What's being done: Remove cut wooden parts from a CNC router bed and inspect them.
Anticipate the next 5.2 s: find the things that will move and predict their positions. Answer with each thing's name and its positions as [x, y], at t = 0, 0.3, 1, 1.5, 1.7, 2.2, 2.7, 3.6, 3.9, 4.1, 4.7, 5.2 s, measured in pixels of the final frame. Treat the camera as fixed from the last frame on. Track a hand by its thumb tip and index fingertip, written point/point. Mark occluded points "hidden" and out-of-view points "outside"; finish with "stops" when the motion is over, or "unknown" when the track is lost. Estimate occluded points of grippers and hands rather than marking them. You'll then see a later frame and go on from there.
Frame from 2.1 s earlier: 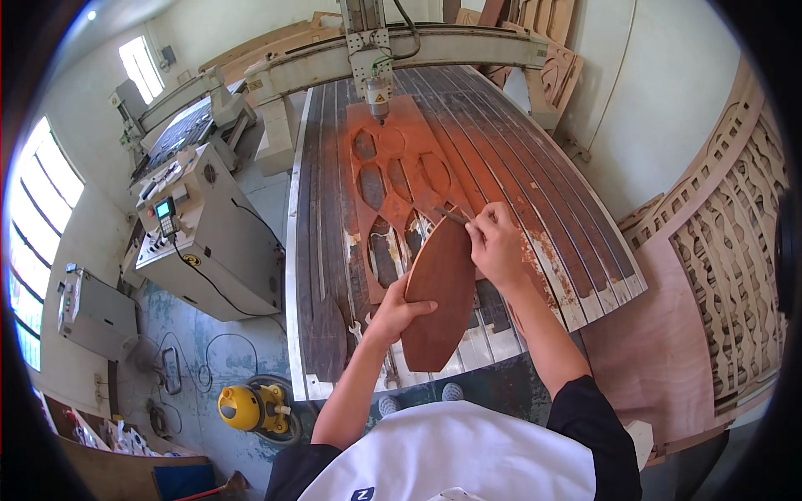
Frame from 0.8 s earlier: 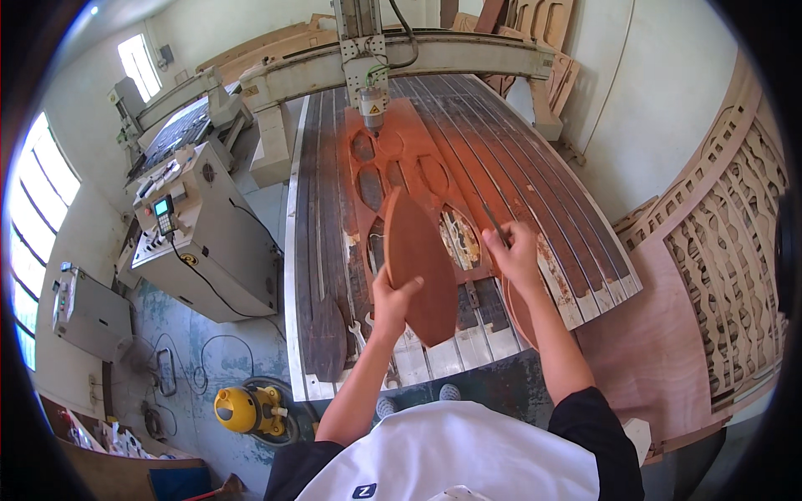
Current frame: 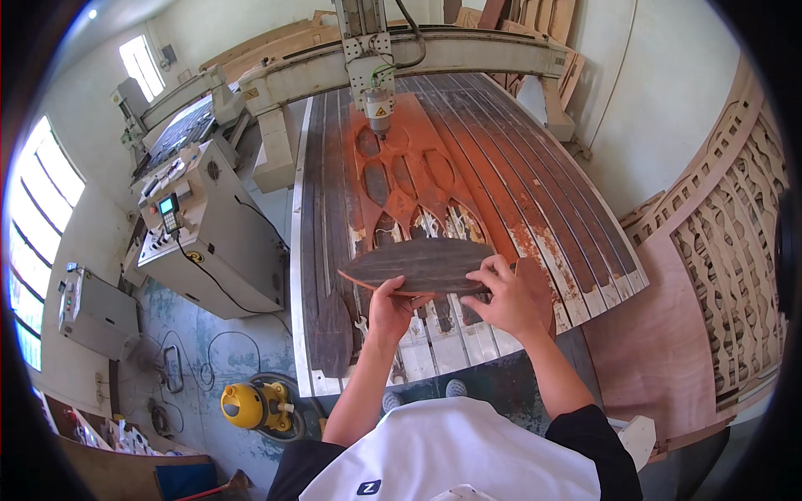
leaf-shaped wooden piece: [420, 267] [416, 258] [406, 265] [411, 276] [420, 282] [474, 283] [522, 321] [538, 298] stops
thin metal hand tool: [477, 291] [492, 287] [526, 279] [527, 274] [535, 265] [517, 322] [550, 350] [505, 349] [493, 349] [481, 352] [480, 347] [492, 347]
left hand: [397, 275]/[411, 269] [399, 280]/[406, 269] [376, 281]/[378, 266] [381, 285]/[378, 265] [393, 285]/[388, 265] [462, 308]/[460, 291] [472, 320]/[489, 306] [367, 364]/[365, 364] [367, 378]/[363, 376] [367, 381]/[363, 378] [353, 363]/[325, 353] [351, 355]/[318, 340]
right hand: [477, 291]/[475, 280] [462, 294]/[471, 297] [516, 268]/[527, 278] [512, 274]/[525, 281] [517, 275]/[518, 278] [507, 331]/[504, 333] [541, 349]/[539, 348] [547, 330]/[551, 333] [498, 356]/[499, 354] [486, 361]/[488, 359] [482, 357]/[486, 356] [493, 357]/[494, 359]

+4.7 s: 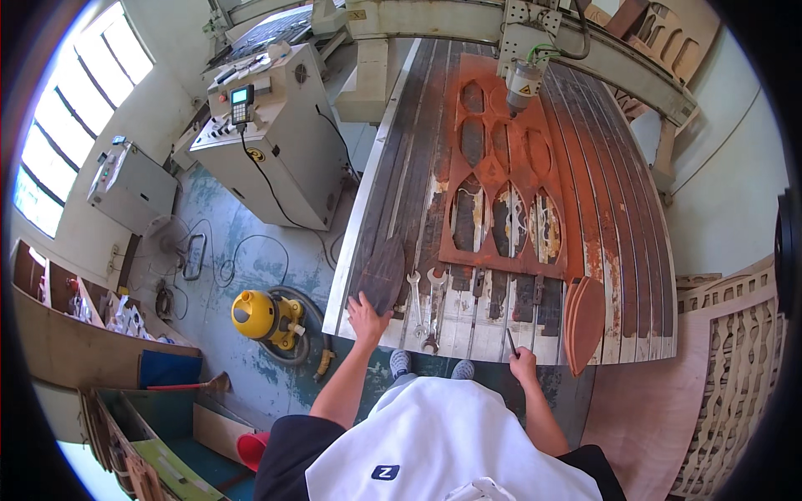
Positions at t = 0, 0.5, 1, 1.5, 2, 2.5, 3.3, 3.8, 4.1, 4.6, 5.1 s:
leaf-shaped wooden piece: [381, 278] [382, 276] [470, 278] [553, 318] [583, 322] stops
left hand: [387, 314]/[362, 294] [388, 305]/[360, 278] [424, 272]/[463, 286] [470, 290]/[483, 309] [429, 315]/[433, 319] [407, 328]/[408, 327] [370, 373]/[369, 377] [363, 380]/[362, 382] stops
right hand: [511, 354]/[514, 354] [522, 360]/[522, 361] [544, 313]/[541, 312] [591, 351]/[591, 354] [584, 364]/[580, 363] [567, 376]/[565, 383] [512, 349]/[514, 349] stops

